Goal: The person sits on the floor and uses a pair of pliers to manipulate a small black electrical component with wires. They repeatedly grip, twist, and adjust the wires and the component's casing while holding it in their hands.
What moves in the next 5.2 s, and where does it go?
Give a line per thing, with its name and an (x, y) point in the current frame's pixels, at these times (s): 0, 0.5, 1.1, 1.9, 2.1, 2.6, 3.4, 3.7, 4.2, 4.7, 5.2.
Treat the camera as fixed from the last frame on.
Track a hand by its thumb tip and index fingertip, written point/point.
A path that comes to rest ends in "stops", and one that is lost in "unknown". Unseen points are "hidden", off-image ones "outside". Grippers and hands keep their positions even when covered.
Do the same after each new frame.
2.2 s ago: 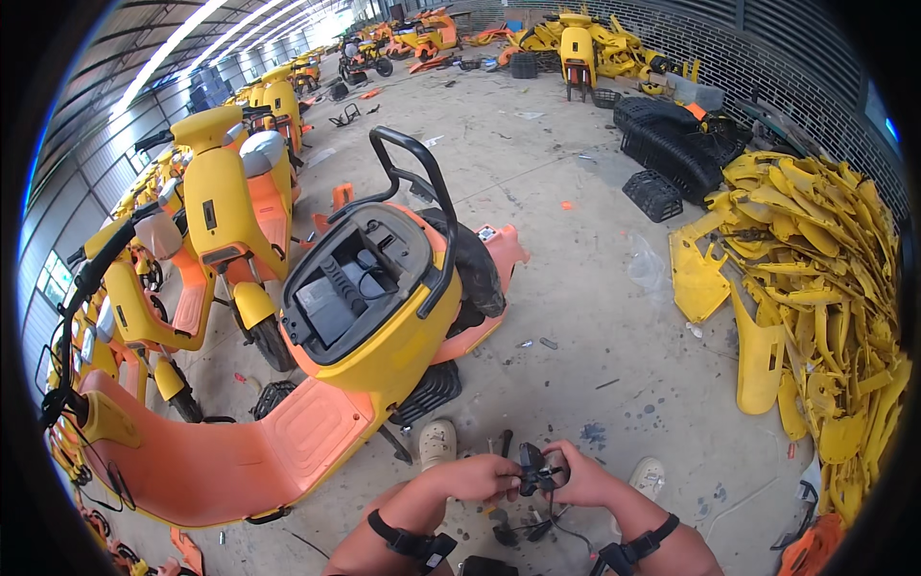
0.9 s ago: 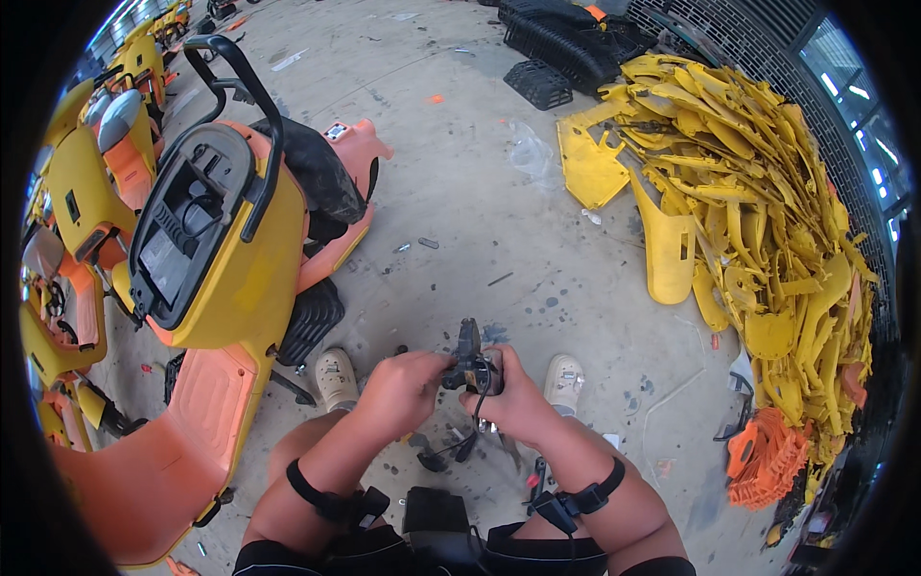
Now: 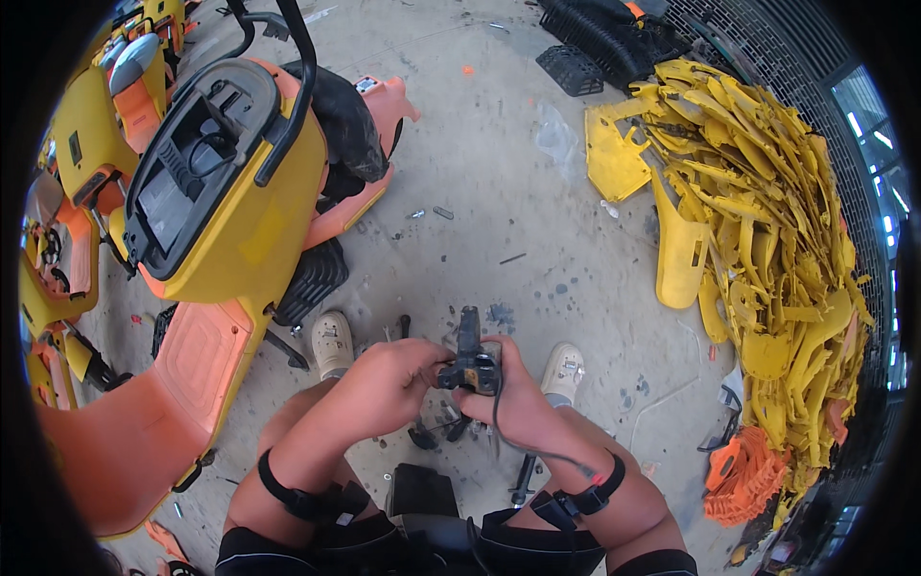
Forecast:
black brake lever assembly with cable: (468, 360) (476, 348) (449, 359) (446, 359) (450, 351) (461, 327) (457, 329) (440, 352) (464, 330) (449, 356) (465, 331)
large steel adjustable wrench: (491, 370) (505, 355) (478, 361) (474, 366) (478, 359) (477, 348) (472, 350) (475, 358) (476, 354) (482, 362) (483, 351)
left hand: (425, 378)/(448, 361) (436, 361)/(458, 345) (429, 369)/(427, 369) (426, 377)/(421, 378) (431, 368)/(431, 370) (431, 342)/(445, 333) (419, 342)/(440, 331) (429, 373)/(429, 383) (434, 337)/(448, 332) (431, 372)/(441, 372) (437, 349)/(447, 346)
right hand: (454, 397)/(477, 344) (471, 388)/(492, 329) (474, 389)/(480, 330) (461, 397)/(474, 341) (469, 388)/(481, 334) (455, 371)/(471, 344) (451, 366)/(462, 346) (472, 388)/(478, 331) (457, 371)/(465, 355) (480, 386)/(490, 335) (462, 373)/(478, 346)

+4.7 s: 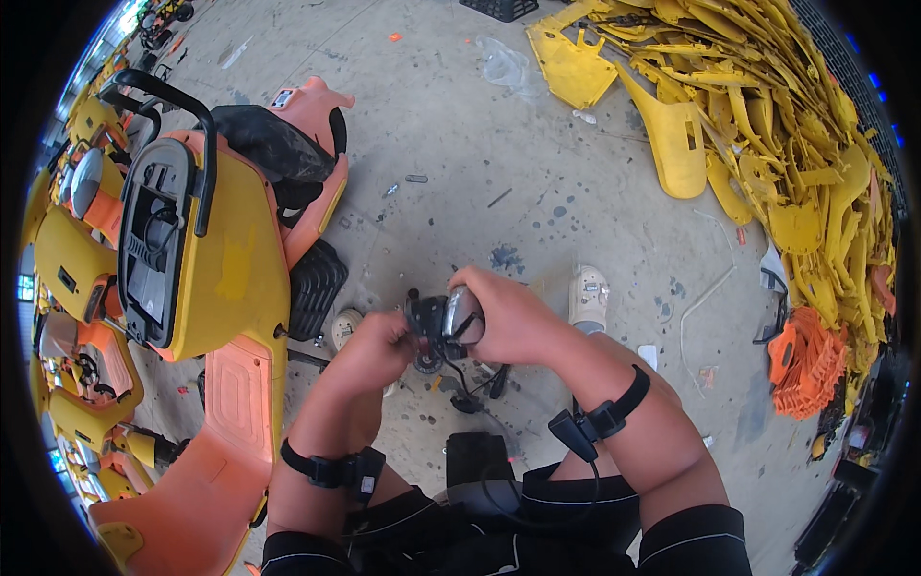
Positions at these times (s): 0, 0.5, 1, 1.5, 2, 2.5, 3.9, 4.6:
black brake lever assembly with cable: (429, 320) (438, 290) (436, 290) (431, 308) (438, 294) (427, 316) (433, 295) (430, 295)
large steel adjustable wrench: (462, 317) (464, 304) (468, 297) (462, 308) (463, 307) (459, 315) (454, 313) (462, 300)
left hand: (418, 341)/(428, 338) (415, 317)/(425, 311) (415, 321)/(427, 310) (415, 337)/(423, 338) (407, 318)/(420, 303) (413, 341)/(427, 337) (397, 315)/(412, 296) (409, 322)/(417, 315)
right hand: (468, 341)/(462, 286) (445, 333)/(461, 300) (461, 330)/(467, 281) (464, 337)/(463, 281) (444, 334)/(461, 298) (463, 337)/(457, 284) (428, 337)/(446, 318) (457, 328)/(464, 279)

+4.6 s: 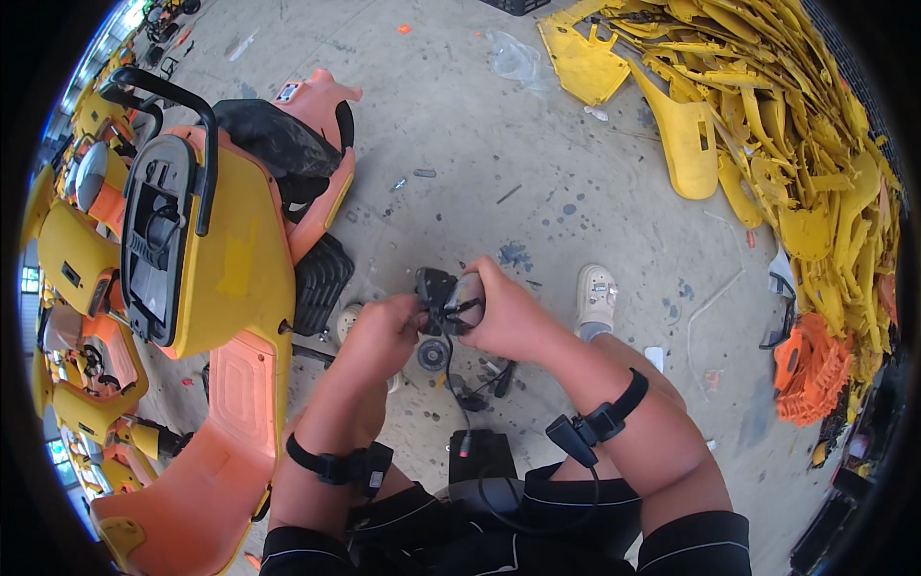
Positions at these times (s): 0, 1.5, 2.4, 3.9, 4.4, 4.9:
left hand: (414, 324)/(422, 316) (411, 319)/(417, 309) (419, 314)/(425, 315) (431, 319)/(441, 294) (433, 314)/(436, 315) (444, 318)/(433, 316)
right hand: (463, 331)/(471, 281) (463, 331)/(469, 280) (450, 340)/(472, 273) (461, 328)/(487, 259) stops

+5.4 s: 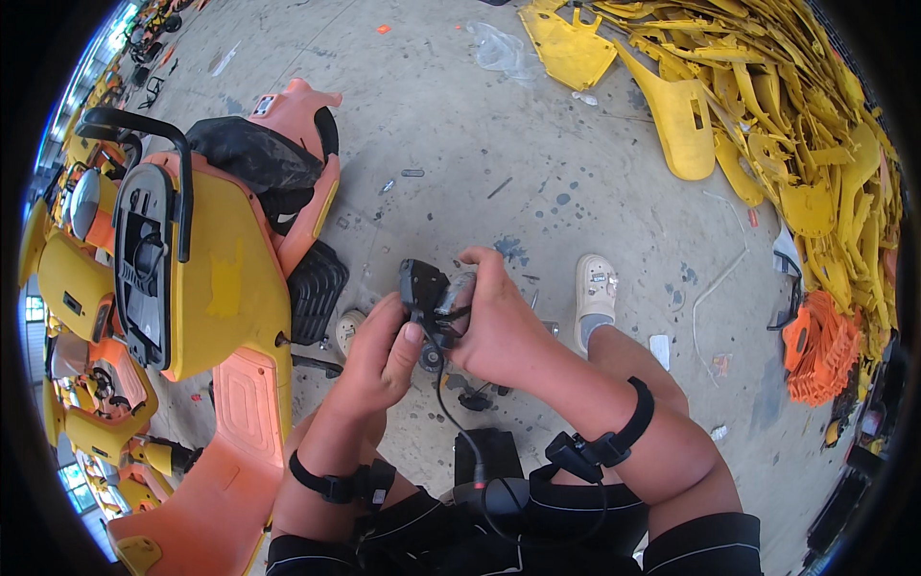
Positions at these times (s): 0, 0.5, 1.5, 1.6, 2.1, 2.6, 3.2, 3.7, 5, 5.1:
black brake lever assembly with cable: (422, 289) (414, 296) (341, 255) (327, 258) (341, 274) (352, 287) (351, 286) (354, 286) stops
large steel adjustable wrench: (456, 300) (451, 299) (474, 261) (466, 265) (424, 282) (412, 310) (410, 311) (414, 310) stops
left hand: (422, 327)/(426, 307) (453, 355)/(432, 297) (362, 276)/(361, 270) (347, 275)/(348, 271) (359, 307)/(355, 284) (361, 332)/(371, 298) (358, 331)/(374, 295) (363, 334)/(376, 302) (372, 327)/(384, 284) (375, 325)/(384, 284)
right hand: (448, 335)/(473, 263) (444, 337)/(466, 265) (452, 269)/(470, 271) (459, 268)/(467, 270) (427, 302)/(438, 278) (438, 328)/(423, 274) (441, 327)/(423, 271) (446, 328)/(424, 273) (437, 327)/(433, 268) (437, 330)/(433, 267)

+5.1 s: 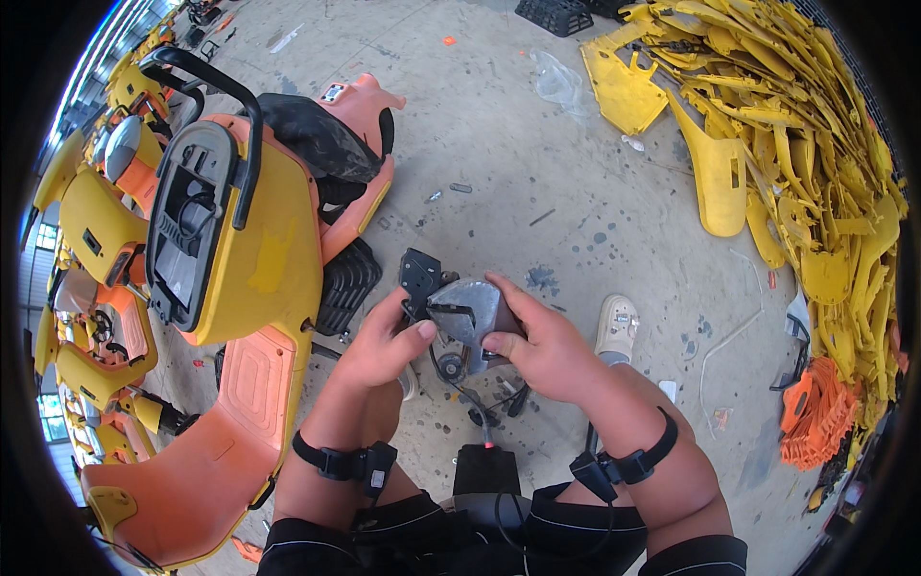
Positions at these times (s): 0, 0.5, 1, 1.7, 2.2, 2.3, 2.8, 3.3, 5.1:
black brake lever assembly with cable: (419, 282) (419, 284) (414, 287) (406, 285) (418, 301) (419, 306) (427, 295) (456, 287) (426, 346)
large steel adjustable wrench: (469, 315) (467, 318) (466, 328) (462, 323) (480, 342) (482, 342) (487, 352) (519, 344) (479, 354)
thin dark hex key: hidden hidden hidden hidden hidden hidden (396, 344) (414, 330) hidden
left hand: (431, 328)/(441, 291) (449, 327)/(445, 301) (441, 327)/(444, 304) (438, 329)/(437, 303) (392, 348)/(426, 344) (393, 358)/(428, 353) (412, 351)/(432, 346) (426, 335)/(429, 323) (418, 368)/(428, 372)
right hand: (488, 342)/(491, 283) (473, 357)/(483, 285) (483, 366)/(484, 339) (475, 357)/(489, 348) (496, 362)/(483, 353) (501, 364)/(484, 353) (505, 345)/(479, 346) (534, 330)/(498, 357) (506, 372)/(503, 357)

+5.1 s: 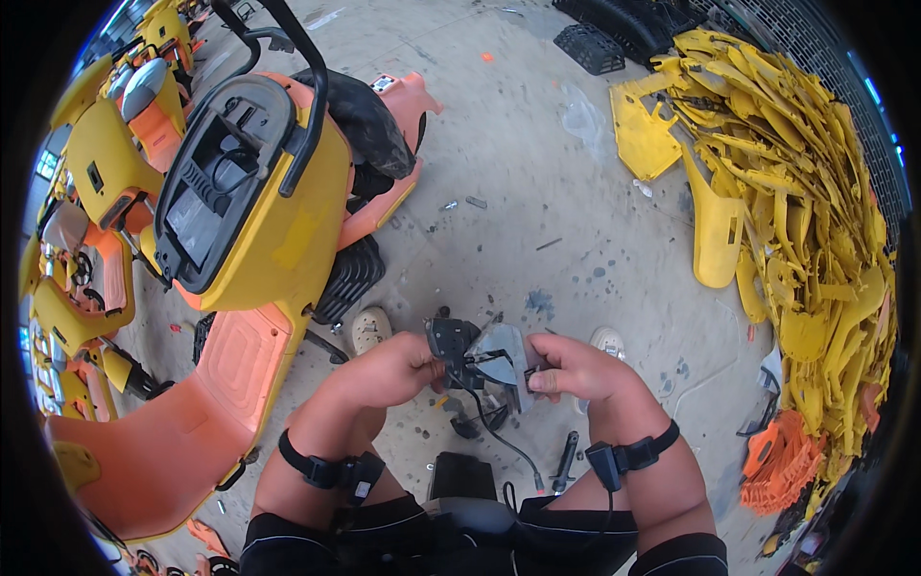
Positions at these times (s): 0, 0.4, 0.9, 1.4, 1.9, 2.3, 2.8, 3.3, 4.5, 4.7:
black brake lever assembly with cable: (452, 347) (457, 280) (457, 357) (437, 288) (445, 261) (446, 301) (463, 271) (498, 338) (482, 318) (450, 294)
large steel adjustable wrench: (502, 361) (496, 346) (510, 368) (481, 327) (492, 334) (488, 329) (512, 329) (542, 347) (527, 347) (488, 350)
left hand: (441, 368)/(450, 373) (430, 315)/(443, 303) (439, 364)/(455, 363) (422, 318)/(440, 305) (422, 300)/(436, 288) (428, 342)/(442, 330) (444, 312)/(453, 290) (476, 357)/(478, 357) (449, 353)/(470, 333) (420, 338)/(433, 310)
right hand: (530, 380)/(521, 367) (504, 351)/(485, 355) (535, 386)/(528, 372) (495, 355)/(489, 348) (491, 338)/(480, 336) (504, 350)/(505, 343) (506, 335)/(497, 333) (553, 376)/(546, 364) (539, 367)/(528, 358) (496, 363)/(486, 365)

